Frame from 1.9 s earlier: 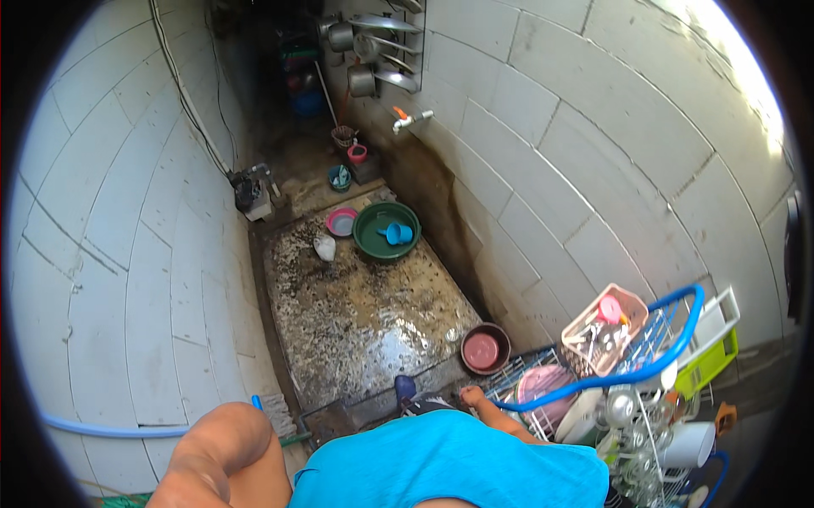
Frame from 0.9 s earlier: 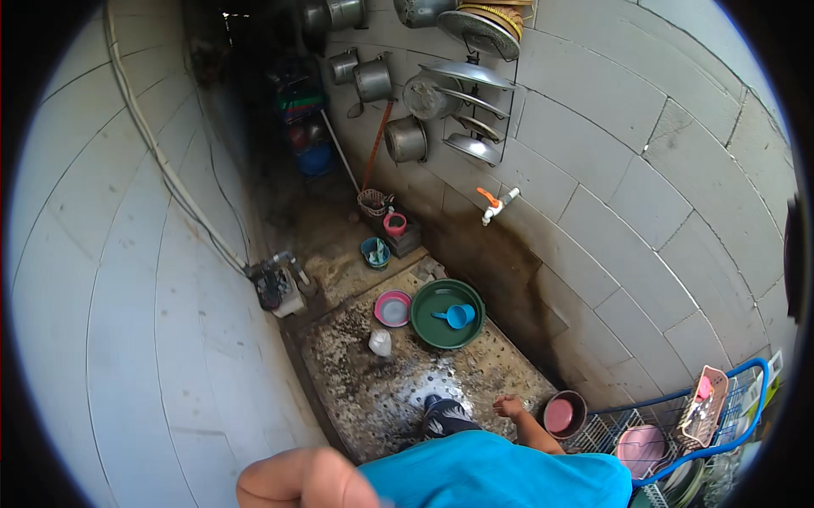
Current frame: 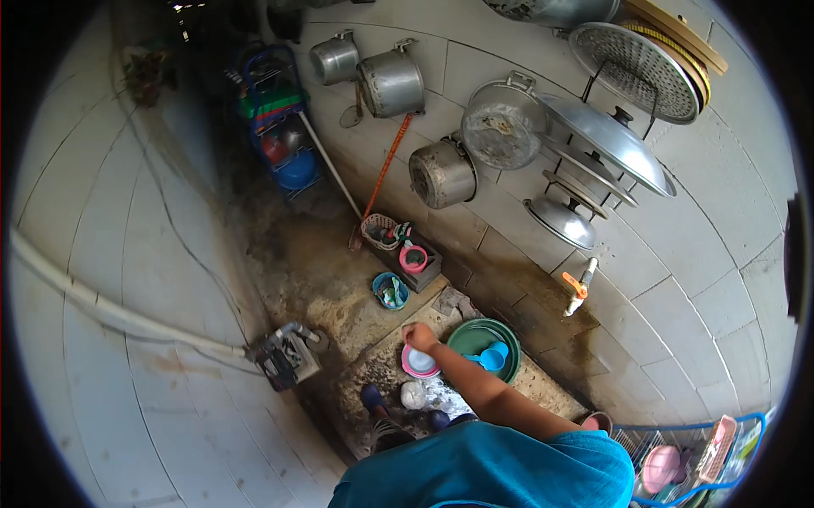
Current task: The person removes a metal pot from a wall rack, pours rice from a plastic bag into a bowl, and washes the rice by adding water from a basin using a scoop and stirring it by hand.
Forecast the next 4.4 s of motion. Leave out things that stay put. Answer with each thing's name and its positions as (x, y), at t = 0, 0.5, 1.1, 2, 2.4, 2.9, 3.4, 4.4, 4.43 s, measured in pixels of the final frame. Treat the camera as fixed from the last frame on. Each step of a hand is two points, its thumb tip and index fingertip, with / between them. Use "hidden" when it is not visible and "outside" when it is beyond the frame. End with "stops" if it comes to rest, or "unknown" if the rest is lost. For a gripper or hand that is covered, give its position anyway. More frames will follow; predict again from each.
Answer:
metal pot with handles: (504, 124) (504, 124) (504, 124) (504, 124) (504, 124) (504, 124) (511, 123) (489, 110) (489, 108)
left hand: (375, 446)/(373, 444) (338, 412)/(338, 411) (338, 376)/(338, 381) (316, 378)/(316, 383) (306, 395)/(306, 400) (308, 377)/(307, 379) (323, 398)/(322, 397) (362, 414)/(362, 413) (363, 414)/(362, 413)
right hand: (406, 343)/(404, 344) (460, 372)/(462, 376) (414, 354)/(417, 358) (420, 366)/(424, 372) (418, 365)/(422, 368) (415, 273)/(420, 278) (520, 90)/(542, 83) (520, 76)/(539, 81) (517, 74)/(539, 78)

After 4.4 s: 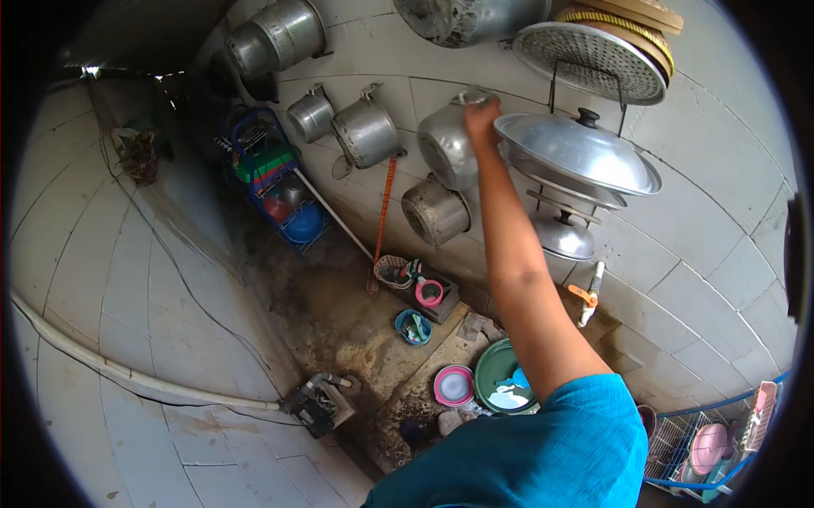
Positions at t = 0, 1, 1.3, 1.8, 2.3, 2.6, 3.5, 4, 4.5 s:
metal pot with handles: (453, 144) (484, 360) (503, 368) (519, 357) (529, 369) (520, 351) (567, 368) (525, 353) (547, 374)
orange tap handle: (582, 295) (582, 295) (582, 295) (578, 308) (584, 305) (584, 305) (575, 309) (568, 289) (578, 294)
left hand: (395, 453)/(394, 452) (469, 370)/(451, 360) (486, 367)/(480, 352) (503, 349)/(500, 334) (514, 358)/(514, 341) (507, 341)/(507, 326) (553, 334)/(550, 324) (513, 340)/(509, 328) (559, 353)/(552, 350)
right hand: (470, 102)/(493, 99) (478, 393)/(476, 384) (553, 322)/(559, 306) (594, 306)/(593, 302) (551, 318)/(545, 325) (537, 309)/(538, 318) (577, 319)/(579, 305) (566, 305)/(578, 293) (557, 389)/(565, 383)

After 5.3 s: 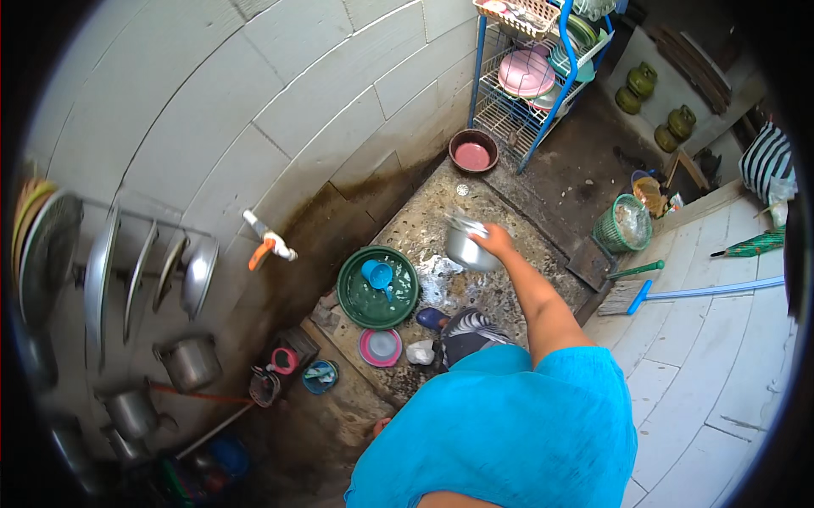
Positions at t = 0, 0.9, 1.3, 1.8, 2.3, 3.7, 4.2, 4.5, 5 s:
metal pot with handles: (473, 245) (520, 205) (584, 245) (496, 224) (481, 261) (464, 222) stops
pink sieve: (380, 345) (380, 345) (380, 345) (380, 345) (380, 345) (380, 341) (363, 356) (377, 359) (368, 358)
left hand: (390, 419)/(390, 419) (428, 411)/(432, 415) (479, 394)/(483, 396) (529, 324)/(518, 321) (532, 341)/(546, 339) (376, 365)/(370, 366) (359, 374)/(353, 375) (374, 369)/(368, 372) (364, 368)/(356, 368)
right hand: (469, 238)/(481, 231) (547, 204)/(545, 207) (560, 249)/(569, 245) (504, 244)/(505, 235) (485, 262)/(486, 258) (463, 245)/(460, 240) (398, 279)/(400, 280) (374, 333)/(375, 340) (387, 293)/(388, 299)

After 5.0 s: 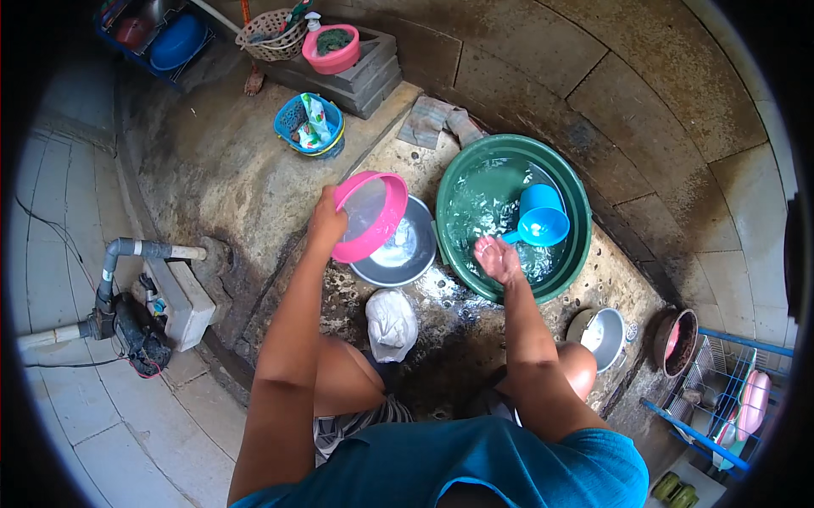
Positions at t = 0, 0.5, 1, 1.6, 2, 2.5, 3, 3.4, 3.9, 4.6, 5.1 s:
pink sieve: (366, 216) (315, 174) (266, 148) (308, 147) (573, 235) (609, 347) (604, 339) stops
grey bowl: (394, 243) (389, 227) (361, 232) (370, 234) stops
clear plastic bag: (390, 324) (390, 324) (390, 324) (390, 324) (390, 324) (395, 322) (389, 317) (379, 310) (393, 306) (368, 270) (364, 254)
white rice: hidden hidden hidden hidden hidden hidden hidden hidden hidden (366, 280) (359, 252)
left hand: (338, 208)/(337, 190) (284, 187)/(277, 155) (241, 194)/(222, 167) (272, 178)/(266, 170) (401, 318)/(417, 281) (379, 304)/(386, 298) (360, 317)/(367, 307) (334, 304)/(337, 289) (364, 329)/(364, 298) (342, 266)/(361, 260) (339, 249)/(357, 247)
right hand: (499, 235)/(488, 236) (398, 273)/(390, 265) (380, 243)/(379, 235) (373, 208)/(398, 175) (586, 270)/(596, 257) (597, 374)/(602, 377) (512, 283)/(507, 267) (405, 338)/(412, 297) (411, 297)/(408, 307) (402, 259)/(412, 248) (393, 255)/(393, 251)

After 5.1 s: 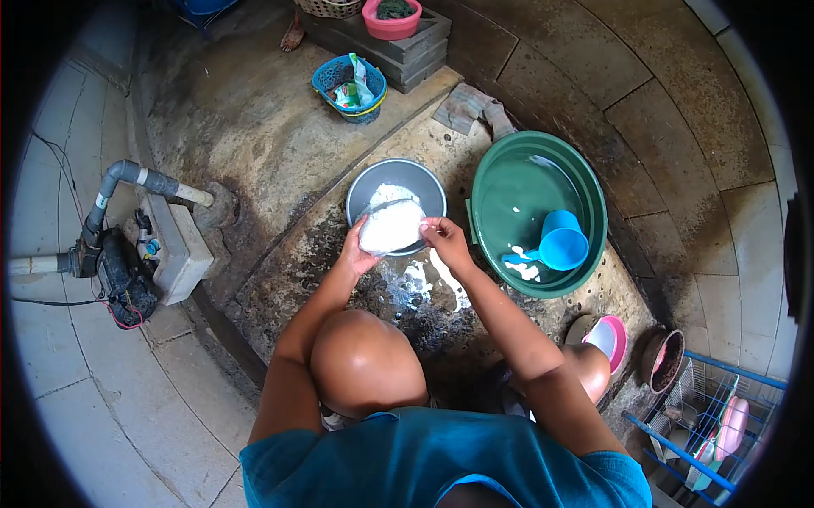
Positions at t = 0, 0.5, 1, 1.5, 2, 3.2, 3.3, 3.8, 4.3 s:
clear plastic bag: (390, 224) (395, 211) (393, 203) (402, 199) (366, 269) (376, 273) (376, 272) (385, 234) (653, 300)
left hand: (366, 214)/(382, 216) (378, 220)/(366, 201) (387, 190)/(386, 186) (356, 211)/(352, 201) (377, 245)/(382, 252) (378, 279)/(379, 262) (376, 277)/(378, 261) (376, 220)/(383, 215) (544, 178)/(547, 163)
right hand: (422, 229)/(422, 225) (408, 204)/(409, 204) (401, 203)/(408, 184) (403, 175)/(411, 171) (373, 288)/(358, 276) (402, 251)/(395, 238) (400, 252)/(393, 239) (403, 241)/(402, 220) (650, 313)/(658, 310)

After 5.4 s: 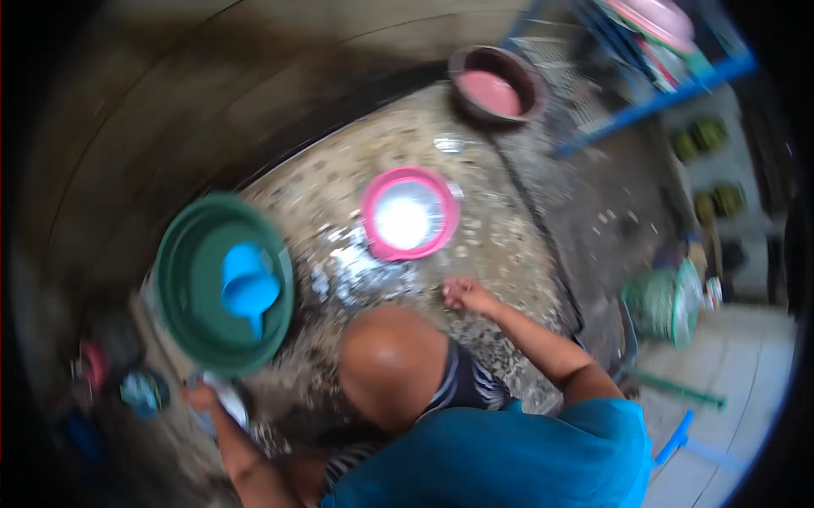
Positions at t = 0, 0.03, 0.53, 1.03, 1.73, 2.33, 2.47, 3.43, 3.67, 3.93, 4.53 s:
metal pot with handles: (407, 217) (407, 217) (407, 217) (419, 219) (452, 188) (446, 190) stops
pink sieve: (410, 213) (410, 213) (410, 213) (414, 216) (460, 183) (446, 185) stops
grey bowl: (219, 403) (220, 402) (233, 403) (304, 412) (367, 258) stops
blue water scoop: (249, 283) (249, 283) (249, 283) (249, 283) (249, 283) (247, 290) (246, 286) (238, 287) (265, 271) (303, 259) (302, 251)
white rice: (229, 404) (227, 398) (238, 399) (308, 405) (361, 263) (357, 261) (354, 262) (366, 259) (370, 258) (377, 255) (368, 260)
left hand: (187, 379)/(175, 381) (201, 383)/(187, 388) (259, 412)/(264, 408) (330, 437)/(328, 431) (362, 299)/(356, 292) (258, 319)/(248, 314) (264, 313)/(263, 313) (255, 325)/(259, 337) (276, 314)/(275, 322) (308, 302)/(305, 304) (306, 292)/(293, 287)
right hand: (458, 272)/(453, 269) (441, 292)/(436, 287) (331, 272)/(335, 262) (428, 243)/(416, 251) (460, 215)/(455, 215) (379, 273)/(377, 259) (359, 280)/(339, 265) (382, 261)/(367, 246) (387, 256)/(374, 243) (369, 271)/(353, 243) (341, 283)/(338, 253)

